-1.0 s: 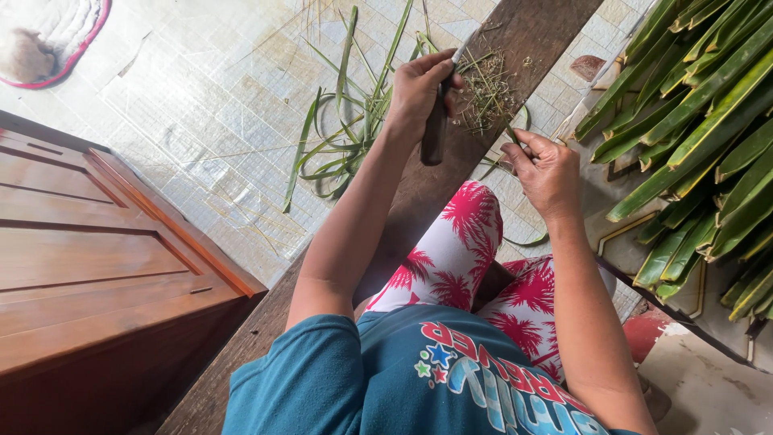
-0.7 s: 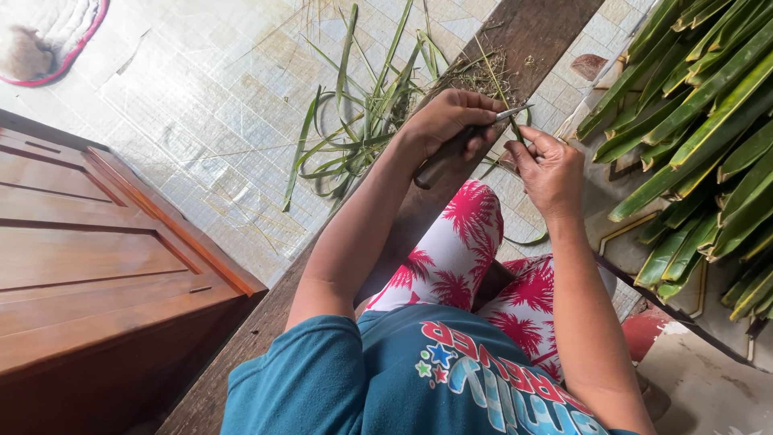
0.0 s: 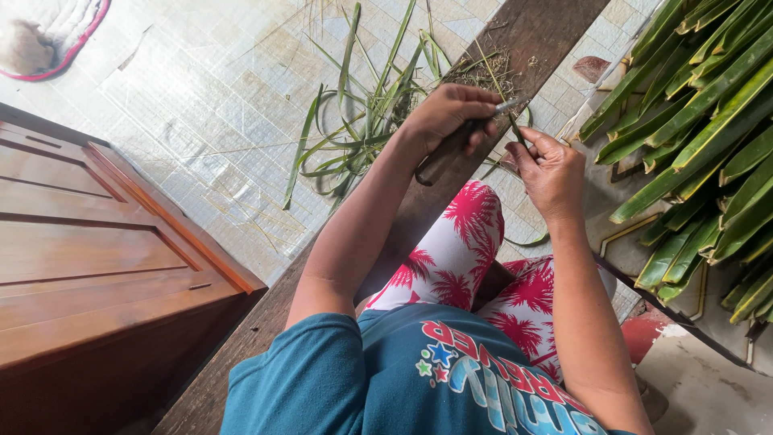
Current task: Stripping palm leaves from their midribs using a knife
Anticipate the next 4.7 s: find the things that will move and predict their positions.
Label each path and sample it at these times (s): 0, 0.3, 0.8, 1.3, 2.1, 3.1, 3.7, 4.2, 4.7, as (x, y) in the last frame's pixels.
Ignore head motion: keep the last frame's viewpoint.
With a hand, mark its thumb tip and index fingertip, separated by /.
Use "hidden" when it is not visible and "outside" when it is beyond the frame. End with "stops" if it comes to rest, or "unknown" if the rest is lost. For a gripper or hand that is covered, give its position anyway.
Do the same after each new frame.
knife with dark wooden handle: (465, 135) (464, 136) (448, 112) (465, 137) (453, 126) (456, 123) (474, 138) (466, 134) (466, 133)
green palm leaflet with midrib: (521, 139) (518, 141) (517, 142) (519, 139) (516, 141) (521, 139) (538, 158) stops
left hand: (489, 108)/(498, 101) (488, 116)/(493, 113) (459, 75)/(468, 66) (490, 115)/(497, 109) (478, 91)/(487, 86) (477, 85)/(489, 78) (498, 115)/(512, 105) (493, 100)/(505, 91) (489, 100)/(498, 91)
right hand: (515, 146)/(516, 132) (510, 149)/(513, 131) (508, 152)/(516, 131) (514, 145)/(517, 131) (509, 150)/(516, 132) (516, 146)/(516, 134) (534, 136)/(519, 139) stops

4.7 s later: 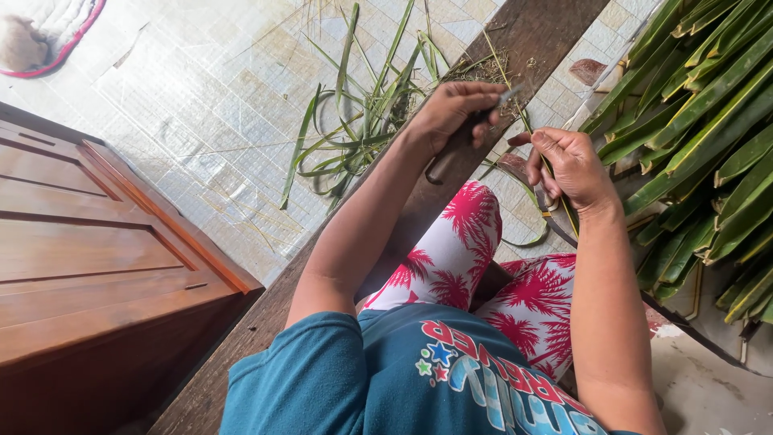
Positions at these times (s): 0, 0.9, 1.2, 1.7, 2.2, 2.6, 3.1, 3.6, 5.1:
knife with dark wooden handle: (467, 130) (456, 116) (481, 140) (452, 106) (450, 100) (465, 128) (478, 134) (480, 132) (468, 128)
left hand: (490, 97)/(500, 89) (475, 76)/(485, 64) (506, 115)/(519, 106) (462, 67)/(472, 52) (452, 61)/(463, 49) (493, 96)/(503, 94) (502, 110)/(512, 101) (500, 109)/(511, 99) (489, 90)/(497, 86)
right hand: (539, 134)/(521, 145) (534, 134)/(516, 133) (536, 129)/(517, 137) (526, 138)/(509, 141) (526, 139)/(509, 140) (521, 142)/(510, 139) (538, 132)/(526, 141) (521, 137)/(525, 134) (519, 137)/(510, 141)

